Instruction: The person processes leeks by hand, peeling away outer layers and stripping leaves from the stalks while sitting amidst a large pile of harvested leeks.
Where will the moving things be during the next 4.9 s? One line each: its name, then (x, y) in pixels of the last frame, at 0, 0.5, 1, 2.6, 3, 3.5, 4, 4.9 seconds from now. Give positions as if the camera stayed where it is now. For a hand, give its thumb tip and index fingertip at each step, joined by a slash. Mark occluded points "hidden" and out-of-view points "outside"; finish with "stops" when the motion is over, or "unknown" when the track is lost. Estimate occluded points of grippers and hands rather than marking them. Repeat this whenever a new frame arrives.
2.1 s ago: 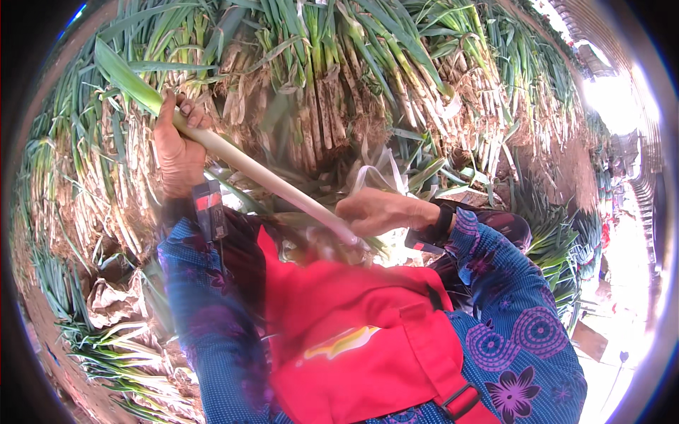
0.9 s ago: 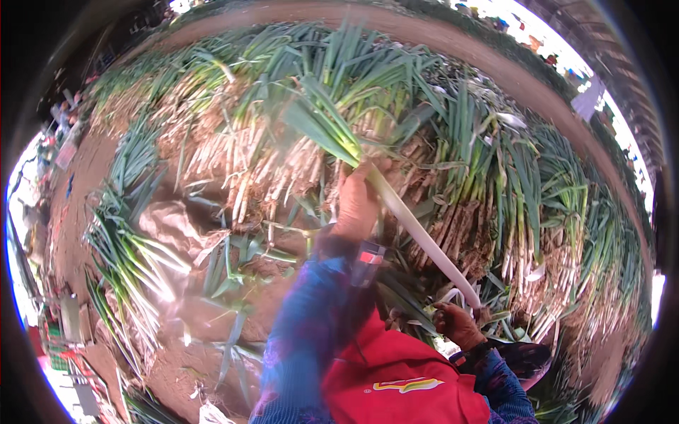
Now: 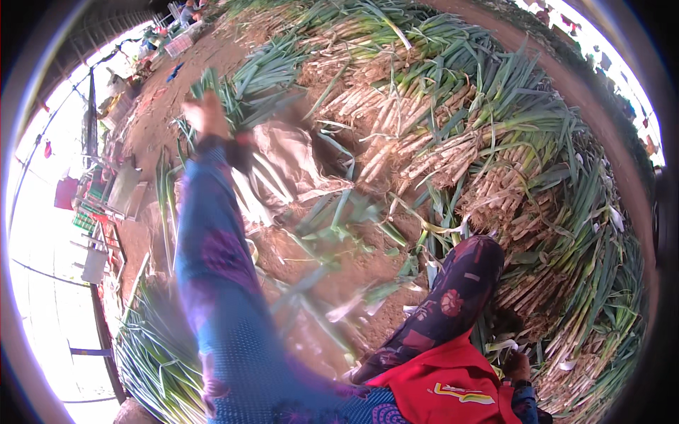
thick leek with broad green leaves: hidden hidden hidden (542, 274) (548, 315) (558, 334) (559, 323) (554, 312)
left hand: (208, 86)/(205, 90) (546, 199)/(546, 197) (552, 207)/(550, 209) (563, 231)/(560, 233) (555, 268)/(551, 270) (567, 329)/(570, 323) (564, 327)/(568, 318) (567, 296)/(554, 294)
right hand: (507, 359)/(508, 355) (504, 357)/(499, 362) (516, 320)/(509, 319) (518, 320)/(511, 316) (528, 352)/(519, 350) (538, 367)/(523, 364) (546, 342)/(533, 337) (524, 353)/(516, 350)

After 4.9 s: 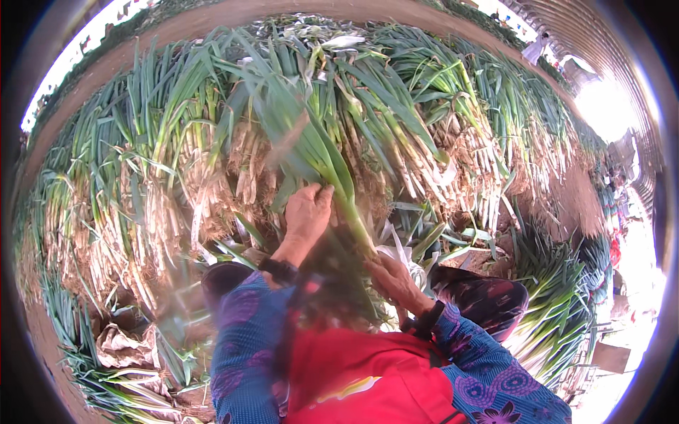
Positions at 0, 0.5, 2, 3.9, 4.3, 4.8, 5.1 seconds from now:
thick leek with broad green leaves: (347, 207) (349, 221) (310, 203) (304, 222) (313, 222) (315, 231) (320, 235)
left hand: (332, 186)/(324, 199) (276, 166)/(278, 170) (292, 176)/(291, 159) (303, 197)/(300, 193) (306, 202)/(305, 183) (313, 215)/(316, 187) (312, 225)/(319, 197)
right hand: (372, 266)/(368, 267) (383, 278)/(380, 275) (346, 236)/(333, 243) (309, 215)/(303, 211) (326, 216)/(312, 215) (323, 227)/(310, 229) (311, 254)/(307, 256)

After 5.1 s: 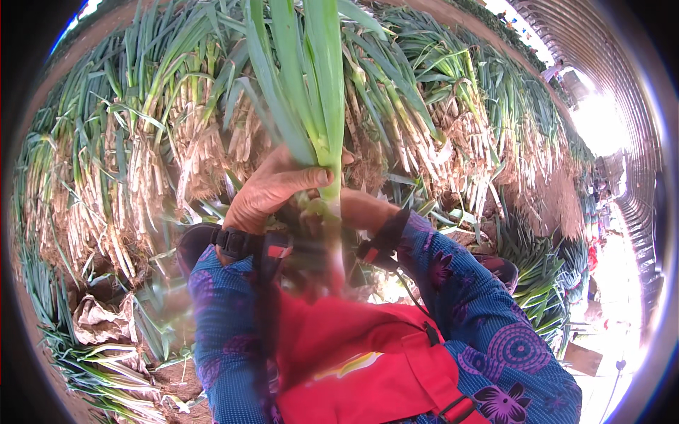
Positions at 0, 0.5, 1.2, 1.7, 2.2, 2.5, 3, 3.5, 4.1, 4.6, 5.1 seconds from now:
thick leek with broad green leaves: (330, 191) (312, 161) (302, 164) (286, 164) (296, 166) (297, 170) (275, 162) (195, 160) (241, 152) (261, 157) (262, 159)
left hand: (333, 173)/(339, 148) (314, 132)/(314, 123) (298, 130)/(293, 129) (274, 127)/(263, 126) (279, 128)/(268, 128) (284, 130)/(274, 127) (248, 123)/(235, 121) (162, 117)/(154, 132) (204, 112)/(193, 115) (238, 110)/(222, 106) (243, 117)/(234, 112)
right hand: (313, 213)/(308, 216) (342, 195)/(340, 182) (314, 201)/(315, 195) (324, 227)/(321, 220) (333, 198)/(331, 190) (314, 205)/(310, 200) (323, 240)/(323, 233) (393, 277)/(392, 273) (321, 204)/(325, 194) (316, 213)/(320, 204) (319, 218)/(322, 215)

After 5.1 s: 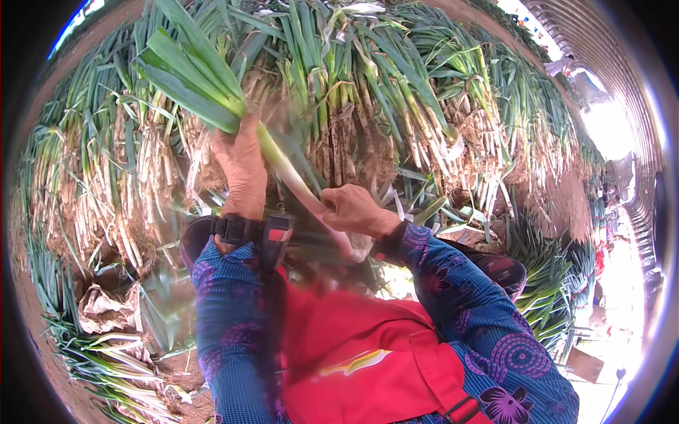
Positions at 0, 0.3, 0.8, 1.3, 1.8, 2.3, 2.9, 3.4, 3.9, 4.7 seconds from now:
thick leek with broad green leaves: (271, 151) (274, 153) (284, 157) (283, 152) (255, 151) (227, 155) (244, 160) (230, 158) (224, 162) (259, 140)
left hand: (252, 108)/(243, 104) (258, 106)/(245, 102) (272, 109)/(261, 107) (273, 111)/(270, 107) (224, 105)/(232, 108) (181, 113)/(189, 116) (200, 112)/(204, 118) (177, 125)/(182, 129) (177, 124)/(185, 127) (221, 101)/(228, 100)
right hand: (327, 211)/(331, 208) (326, 210)/(325, 203) (320, 206)/(322, 201) (323, 206)/(324, 203) (343, 192)/(332, 194) (397, 232)/(394, 232) (316, 215)/(316, 200) (387, 193)/(376, 194) (409, 238)/(414, 239) (351, 219)/(345, 216)

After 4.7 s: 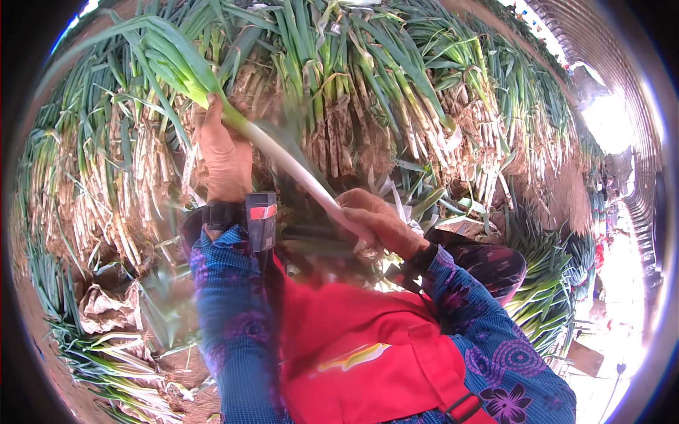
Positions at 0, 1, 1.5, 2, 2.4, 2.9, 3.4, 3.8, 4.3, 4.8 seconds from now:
thick leek with broad green leaves: (253, 132) (237, 148) (230, 153) (216, 151) (188, 167) (49, 319) hidden hidden hidden hidden
left hand: (213, 94)/(221, 94) (189, 106)/(187, 114) (181, 115)/(186, 117) (179, 129)/(190, 130) (146, 153)/(146, 153) unknown
right hand: (347, 210)/(341, 207) (352, 209)/(350, 211) (382, 216)/(361, 216) (479, 239)/(469, 243) (443, 203)/(433, 202) (425, 183)/(421, 189) (428, 188)/(425, 192) (380, 206)/(382, 202) (339, 166)/(335, 166) (317, 162)/(327, 153)

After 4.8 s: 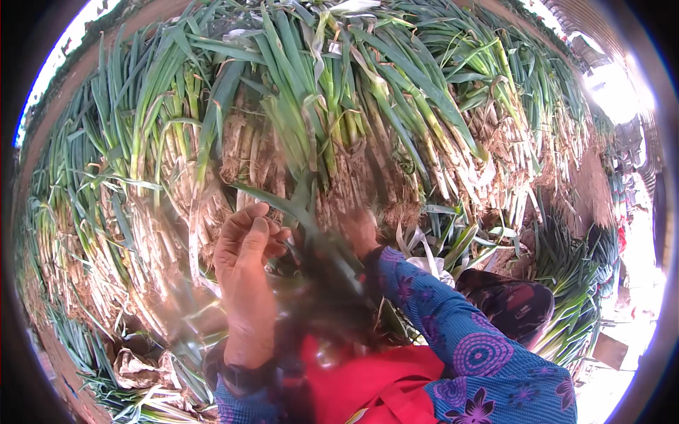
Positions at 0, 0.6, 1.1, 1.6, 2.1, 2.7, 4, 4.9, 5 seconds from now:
slender leek with brownish outer skin: hidden (388, 207) (475, 265) (524, 242) (504, 249) (555, 248) (513, 248) (497, 254) (502, 256)
left hand: (258, 222)/(263, 211) (356, 223)/(354, 222) (470, 238)/(466, 238) (528, 231)/(529, 217) (483, 254)/(487, 252) (328, 262)/(321, 256) (507, 250)/(501, 241) (481, 245)/(480, 235) (483, 247)/(483, 238)
right hand: (340, 217)/(350, 201) (424, 302)/(413, 299) (492, 374)/(485, 357) (546, 305)/(537, 257) (545, 200)/(527, 191) (597, 225)/(585, 210) (550, 219)/(534, 199) (541, 213)/(526, 194) (543, 215)/(527, 198)

